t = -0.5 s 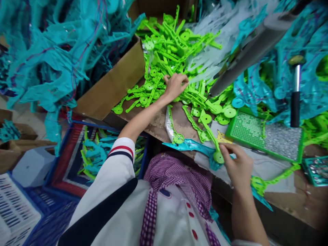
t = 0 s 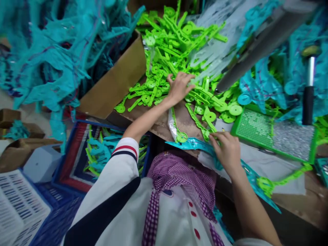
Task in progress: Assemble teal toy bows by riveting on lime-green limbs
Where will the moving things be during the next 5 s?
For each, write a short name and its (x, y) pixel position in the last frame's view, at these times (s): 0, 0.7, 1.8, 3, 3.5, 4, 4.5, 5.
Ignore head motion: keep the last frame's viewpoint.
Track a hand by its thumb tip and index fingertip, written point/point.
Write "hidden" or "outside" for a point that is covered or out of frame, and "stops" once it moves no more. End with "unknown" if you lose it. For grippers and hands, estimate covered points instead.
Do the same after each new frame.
grey electric screwdriver: (259, 46) (259, 46) (259, 46) (259, 46) (259, 46) (259, 46) (259, 46) outside
lime-green limb cover with disc end: hidden (140, 96) (176, 125) (176, 127) (176, 128) (181, 130) stops
lime-green limb cover with disc end: (212, 128) (214, 143) stops
left hand: (196, 87)/(196, 82) (147, 105)/(147, 104) (163, 139)/(165, 139) (175, 114)/(178, 111) (175, 114)/(178, 111) (179, 121)/(182, 115) stops
right hand: (213, 139)/(212, 138) (196, 165)/(194, 162) (174, 144)/(174, 131) (178, 144)/(176, 133) (180, 143)/(177, 137) (189, 148)/(183, 139) (224, 92)/(284, 57) (291, 89)/(301, 83)

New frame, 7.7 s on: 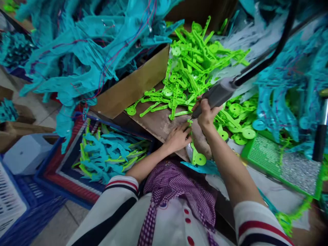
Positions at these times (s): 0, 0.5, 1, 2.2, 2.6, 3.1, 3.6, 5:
grey electric screwdriver: (215, 96) (208, 94) (254, 91) outside (322, 153) (317, 166) (308, 163) hidden
lime-green limb cover with disc end: (194, 148) (195, 148) (193, 149) (197, 146) (194, 144) (192, 131) (193, 131) (194, 143)
teal toy bow body: (213, 168) (213, 168) (213, 168) (213, 168) (213, 168) (213, 168) (213, 168) (244, 187)
left hand: (191, 136)/(193, 129) (191, 136)/(192, 129) (190, 135)/(192, 128) (190, 146)/(192, 138) (198, 173)/(204, 160) (214, 155)/(212, 152) (211, 155)/(210, 154) (201, 168)/(204, 160)
right hand: (204, 99)/(200, 100) (196, 97)/(194, 102) (244, 93)/(228, 94) outside/(327, 122) outside/(286, 139) (319, 174)/(265, 148) (280, 169)/(251, 148) unknown

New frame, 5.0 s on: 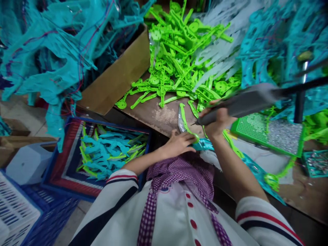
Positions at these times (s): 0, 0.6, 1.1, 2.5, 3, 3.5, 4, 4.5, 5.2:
grey electric screwdriver: hidden outside outside (265, 132) (213, 124) (230, 130) outside stops
lime-green limb cover with disc end: (186, 126) (184, 116) (184, 114) (183, 112) (183, 111) (184, 111) (181, 117) (188, 111) (188, 111)
teal toy bow body: (233, 156) (233, 154) (233, 154) (233, 154) (233, 154) (233, 154) (223, 148) (230, 154) (230, 154)
left hand: (195, 147)/(197, 140) (198, 135)/(197, 135) (198, 131)/(195, 129) (196, 131)/(196, 131) (196, 128)/(197, 126) (196, 130)/(195, 129) (185, 135)/(188, 131) (265, 129)/(268, 125) (318, 186)/outside

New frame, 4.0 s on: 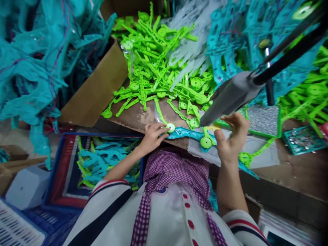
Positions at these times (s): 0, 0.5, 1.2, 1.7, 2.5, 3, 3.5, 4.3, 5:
lime-green limb cover with disc end: (162, 118) (167, 111) stops
teal toy bow body: (205, 141) (212, 146) stops
thin dark bowstring: hidden hidden (248, 141) (282, 152) (265, 158) (265, 158) (272, 155) (256, 151) (257, 152)
left hand: (168, 135)/(171, 130) (231, 118)/(234, 114) (296, 164)/outside (280, 154)/(268, 152) (265, 161)/(263, 161) (268, 159)/(263, 159) (259, 161)/(266, 156) (249, 166)/(248, 164) (250, 165)/(248, 165)
right hand: (214, 131)/(229, 112) (211, 136)/(210, 128) (305, 165)/(301, 165) (292, 157)/(283, 156) (275, 161)/(269, 161) (272, 161)/(266, 161) (284, 155)/(277, 153) (265, 150)/(263, 152) (265, 149)/(262, 149)

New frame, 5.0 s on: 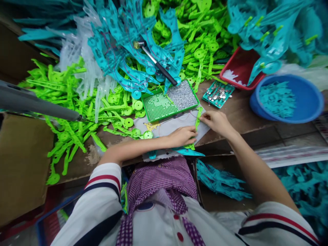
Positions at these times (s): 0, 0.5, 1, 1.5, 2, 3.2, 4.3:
thin dark bowstring: (197, 124) (203, 118) stops
left hand: (196, 140)/(197, 139) (202, 117)/(200, 119) (197, 118)/(197, 120) (197, 126)/(197, 120) (199, 130)/(200, 119) (198, 130)/(200, 119) (198, 121)/(196, 123)

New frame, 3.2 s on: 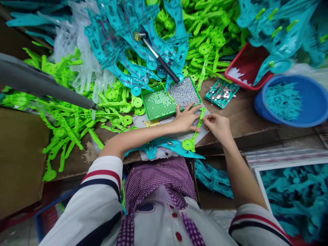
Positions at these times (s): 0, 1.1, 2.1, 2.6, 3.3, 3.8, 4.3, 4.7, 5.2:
thin dark bowstring: (201, 120) (203, 119) (199, 119) (198, 118) (187, 120) (201, 118) (194, 123) (195, 125) (195, 126)
left hand: (199, 131)/(201, 120) (199, 122)/(198, 123) (198, 124)/(198, 119) (198, 125)/(197, 120) (179, 156)/(184, 146) (204, 123)/(202, 122) (190, 134)/(194, 128) (190, 133)/(192, 135) (192, 134)/(191, 135)
right hand: (204, 120)/(204, 120) (205, 120)/(205, 118) (201, 119)/(199, 120) (200, 119)/(200, 119) (197, 120)/(198, 120) stops

